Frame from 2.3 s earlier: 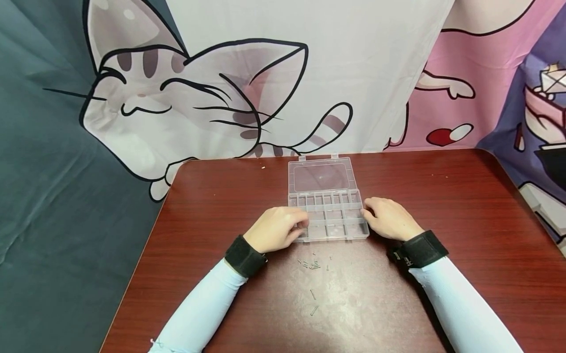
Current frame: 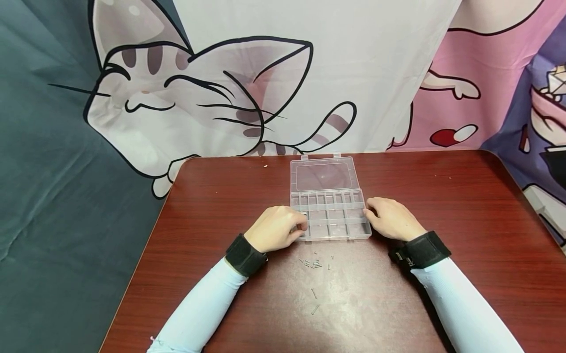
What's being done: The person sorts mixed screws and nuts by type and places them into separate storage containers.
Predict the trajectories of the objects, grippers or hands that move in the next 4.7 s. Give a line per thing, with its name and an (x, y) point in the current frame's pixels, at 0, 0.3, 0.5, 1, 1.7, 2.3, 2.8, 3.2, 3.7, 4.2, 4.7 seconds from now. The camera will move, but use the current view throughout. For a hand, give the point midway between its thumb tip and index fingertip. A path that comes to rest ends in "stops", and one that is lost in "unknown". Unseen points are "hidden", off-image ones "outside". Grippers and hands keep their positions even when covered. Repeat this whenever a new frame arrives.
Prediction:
long silver screw: hidden hidden hidden hidden hidden hidden hidden (323, 263) (318, 242) (308, 230) (305, 229)
left hand: (295, 230) (296, 233) (298, 236) (307, 251) (313, 266) (312, 266) (312, 266) (313, 264) (310, 245) (304, 231) (299, 230)

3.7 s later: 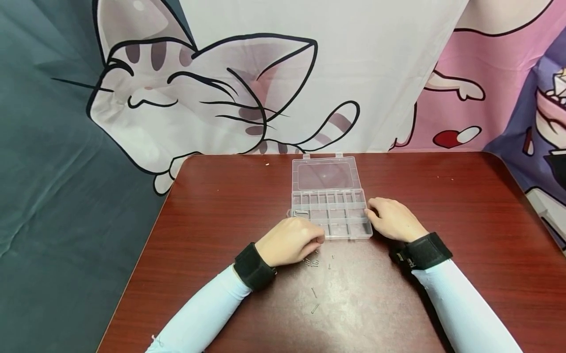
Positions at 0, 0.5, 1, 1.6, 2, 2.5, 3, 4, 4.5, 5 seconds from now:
long silver screw: (319, 241) (309, 229) (307, 228) (307, 228) (307, 228) (306, 229) stops
left hand: (311, 244) (305, 230) (301, 229) (300, 229) (300, 229) (300, 229) (305, 234) (311, 288) (309, 294) (307, 294)

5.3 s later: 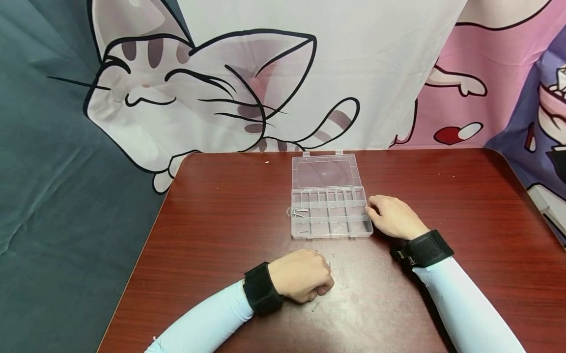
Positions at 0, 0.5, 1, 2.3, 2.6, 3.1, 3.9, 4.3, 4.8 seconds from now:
long silver screw: (316, 291) (316, 292) (320, 282) (303, 223) (303, 224) (303, 224) hidden hidden hidden
left hand: (307, 291) (308, 289) (311, 281) (299, 223) (299, 224) (298, 224) (298, 225) (304, 239) (316, 266)

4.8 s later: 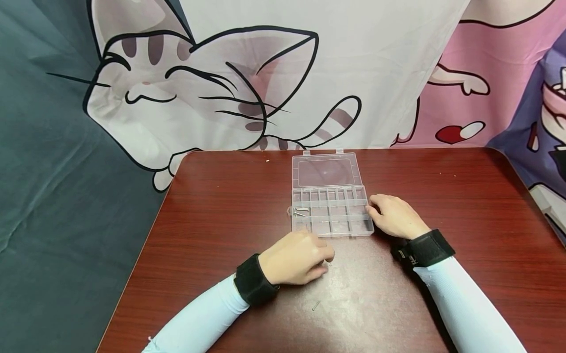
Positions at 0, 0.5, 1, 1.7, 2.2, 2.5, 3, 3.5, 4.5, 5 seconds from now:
long silver screw: (316, 305) (317, 305) (319, 305) (318, 303) (318, 300) (318, 297) (319, 289) (324, 261) (308, 230) (307, 226)
left hand: (317, 266) (316, 299) (313, 299) (311, 293) (312, 291) (306, 289) (306, 284) (314, 261) (300, 230) (299, 227)

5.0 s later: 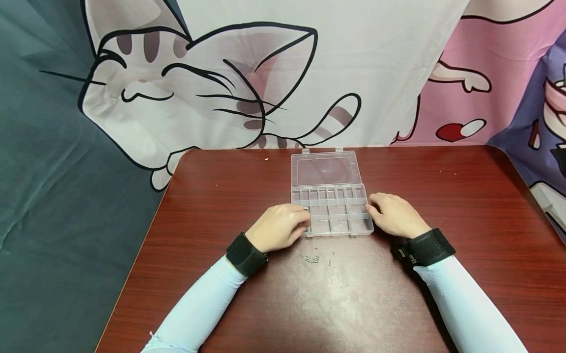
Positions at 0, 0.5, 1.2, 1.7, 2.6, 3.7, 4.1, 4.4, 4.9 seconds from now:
left hand: (298, 227) (296, 225) (297, 225) (297, 225) (289, 208) (286, 201) stops
right hand: (364, 210) (364, 210) (364, 210) (364, 210) (364, 210) (364, 210) (362, 206) (348, 215) (324, 255)

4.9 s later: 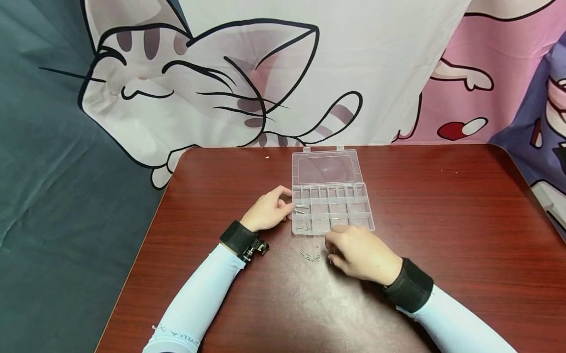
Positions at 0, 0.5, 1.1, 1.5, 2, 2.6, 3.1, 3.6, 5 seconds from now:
short silver screw: hidden hidden (328, 260) (328, 260) (324, 260) (330, 237) (323, 209) hidden hidden
right hand: (325, 254) (326, 265) (326, 265) (326, 265) (325, 265) (327, 239) (317, 209) unknown

